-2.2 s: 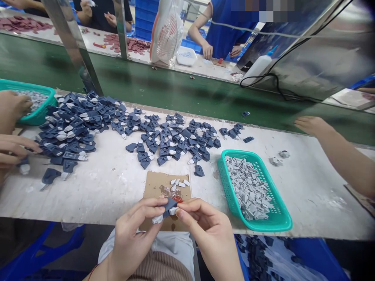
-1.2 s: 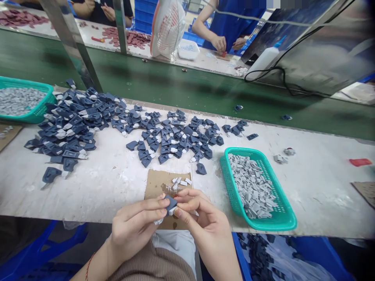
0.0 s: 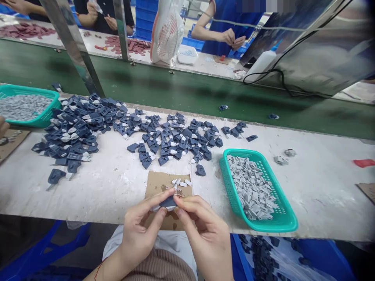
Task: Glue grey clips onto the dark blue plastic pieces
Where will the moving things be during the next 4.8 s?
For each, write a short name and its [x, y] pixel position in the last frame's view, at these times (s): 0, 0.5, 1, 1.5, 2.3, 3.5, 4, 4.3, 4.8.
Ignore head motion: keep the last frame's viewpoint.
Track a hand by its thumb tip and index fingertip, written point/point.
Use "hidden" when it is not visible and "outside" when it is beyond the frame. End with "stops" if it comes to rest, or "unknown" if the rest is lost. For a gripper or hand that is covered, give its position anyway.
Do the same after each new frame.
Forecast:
dark blue plastic piece: [168, 203] [166, 200] [165, 202] [173, 195] hidden [79, 83] stops
dark blue plastic piece: [223, 108] [223, 108] [223, 108] [223, 108] [223, 108] [158, 185] [155, 198] [168, 202] [169, 205]
small grey clip: [171, 208] [173, 207] [180, 209] [197, 195] hidden hidden hidden hidden hidden
small grey clip: hidden hidden hidden hidden hidden [189, 203] [186, 203] [185, 207] [175, 204]
left hand: [164, 208]/[174, 192] [168, 205]/[175, 191] [175, 208]/[182, 195] [196, 197]/[202, 188] [168, 94]/[165, 93] [158, 180]/[159, 176] [155, 200]/[156, 196] [166, 205]/[166, 203] [165, 208]/[168, 206]
right hand: [176, 208]/[170, 200] [179, 205]/[172, 197] [187, 206]/[178, 200] [217, 195]/[207, 188] [256, 172]/[244, 173] [190, 201]/[190, 203] [187, 199]/[188, 203] [187, 202]/[187, 205] [177, 201]/[178, 203]

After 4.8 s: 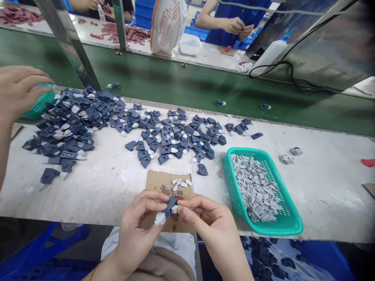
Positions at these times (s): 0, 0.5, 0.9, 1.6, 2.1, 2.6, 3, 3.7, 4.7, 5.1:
dark blue plastic piece: [168, 208] [168, 207] [167, 207] [169, 204] [167, 204] [168, 201] [182, 194] [144, 91] [121, 86] [121, 86]
dark blue plastic piece: [220, 102] [220, 102] [220, 102] [220, 102] [220, 102] [220, 102] [220, 102] [220, 102] [206, 66] [168, 162]
small grey clip: [175, 209] [172, 208] [171, 209] [173, 212] [171, 211] [174, 208] [192, 196] hidden hidden hidden
left hand: [164, 212]/[167, 210] [161, 212]/[165, 212] [162, 212]/[165, 211] [166, 210]/[168, 196] [166, 206]/[165, 195] [170, 204]/[168, 196] [187, 200]/[202, 190] [155, 84]/[153, 85] [177, 87]/[171, 86] [169, 162]/[161, 152]
right hand: [177, 207]/[179, 208] [172, 205]/[176, 208] [173, 204]/[174, 198] [176, 209]/[175, 187] [179, 206]/[176, 190] [179, 203]/[171, 189] [199, 187]/[187, 181] [258, 168]/[249, 164] [258, 161]/[251, 161] [223, 190]/[210, 183]

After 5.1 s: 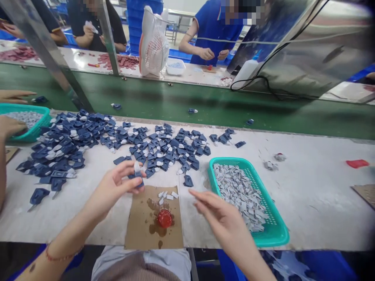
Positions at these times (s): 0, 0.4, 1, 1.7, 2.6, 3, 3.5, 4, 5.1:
dark blue plastic piece: [138, 176] [135, 216] [146, 226] [143, 228] [144, 223] [144, 210] [139, 150] [124, 106] [100, 104]
dark blue plastic piece: [193, 111] [193, 111] [193, 111] [193, 111] [193, 111] [193, 111] [193, 111] [193, 111] [143, 111]
small grey clip: hidden [167, 220] [162, 224] [146, 232] [143, 231] [144, 217] hidden hidden hidden
left hand: [146, 175]/[142, 166] [135, 217]/[137, 210] [142, 229]/[139, 228] [138, 234]/[137, 237] [139, 229]/[143, 215] [137, 217]/[147, 204] [135, 148]/[142, 145] [130, 100]/[127, 99] [148, 110]/[145, 107]
right hand: [198, 199]/[189, 193] [168, 217]/[168, 216] [161, 222]/[165, 223] [145, 228]/[152, 231] [151, 229]/[143, 212] [152, 216]/[143, 202] [179, 197]/[169, 186] [229, 170]/[222, 168] [230, 174]/[231, 179]

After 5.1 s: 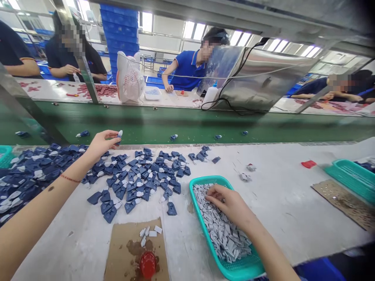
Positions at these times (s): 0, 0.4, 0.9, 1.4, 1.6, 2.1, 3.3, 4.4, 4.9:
dark blue plastic piece: [118, 139] [111, 205] [100, 276] outside outside outside outside outside [119, 243]
small grey clip: hidden [199, 212] [145, 267] [136, 280] outside outside outside outside [132, 241]
left hand: [123, 139]/[121, 135] [117, 200]/[112, 193] [107, 264]/[113, 249] outside outside outside outside/[111, 259] outside/[119, 253] [131, 240]/[138, 218]
right hand: [206, 195]/[208, 199] [200, 208]/[201, 213] [143, 261]/[153, 270] [135, 272]/[144, 279] outside outside outside/[108, 272] [124, 271]/[110, 266] [139, 232]/[130, 229]

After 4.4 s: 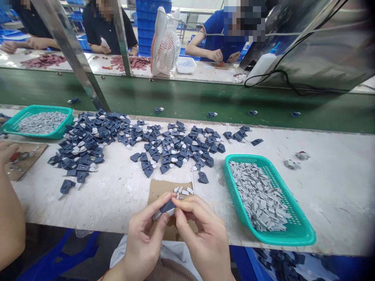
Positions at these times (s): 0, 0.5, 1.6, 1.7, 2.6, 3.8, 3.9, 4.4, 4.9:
dark blue plastic piece: [167, 208] [174, 189] hidden hidden [74, 95] stops
dark blue plastic piece: [159, 110] [159, 110] [146, 107] [147, 107] [161, 200] [167, 217] [167, 216] [164, 208] [164, 207]
small grey clip: [171, 212] [180, 191] hidden hidden hidden hidden hidden hidden hidden
small grey clip: hidden hidden hidden hidden [188, 213] [175, 220] [173, 219] [169, 213] [171, 214]
left hand: [168, 214]/[173, 194] [180, 189]/[184, 176] [151, 108]/[148, 109] [150, 108]/[148, 108] [160, 198]/[161, 190] [167, 223]/[164, 219] [165, 224]/[164, 220] [165, 219]/[165, 207] [166, 213]/[164, 207]
right hand: [177, 208]/[168, 201] [187, 186]/[178, 182] [249, 169]/[239, 171] [249, 169]/[241, 174] [188, 210]/[197, 216] [175, 218]/[183, 223] [172, 217]/[180, 222] [170, 210]/[177, 217] [170, 214]/[174, 207]

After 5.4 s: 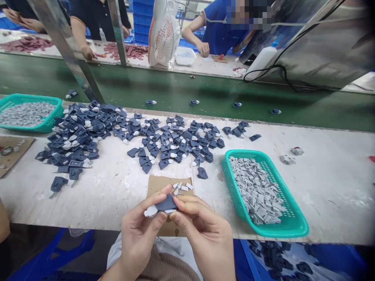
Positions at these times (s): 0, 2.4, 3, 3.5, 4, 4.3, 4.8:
dark blue plastic piece: [166, 204] [122, 98] hidden hidden hidden hidden hidden
dark blue plastic piece: [194, 102] [194, 102] [200, 67] [223, 97] [191, 127] [163, 174] [159, 204]
small grey clip: hidden hidden hidden hidden hidden [247, 170] [190, 208]
left hand: [164, 210]/[165, 196] [128, 93]/[124, 90] [164, 99]/[162, 95] [173, 121]/[166, 121] [166, 139]/[165, 131] [161, 173]/[162, 167] [161, 204]/[158, 198]

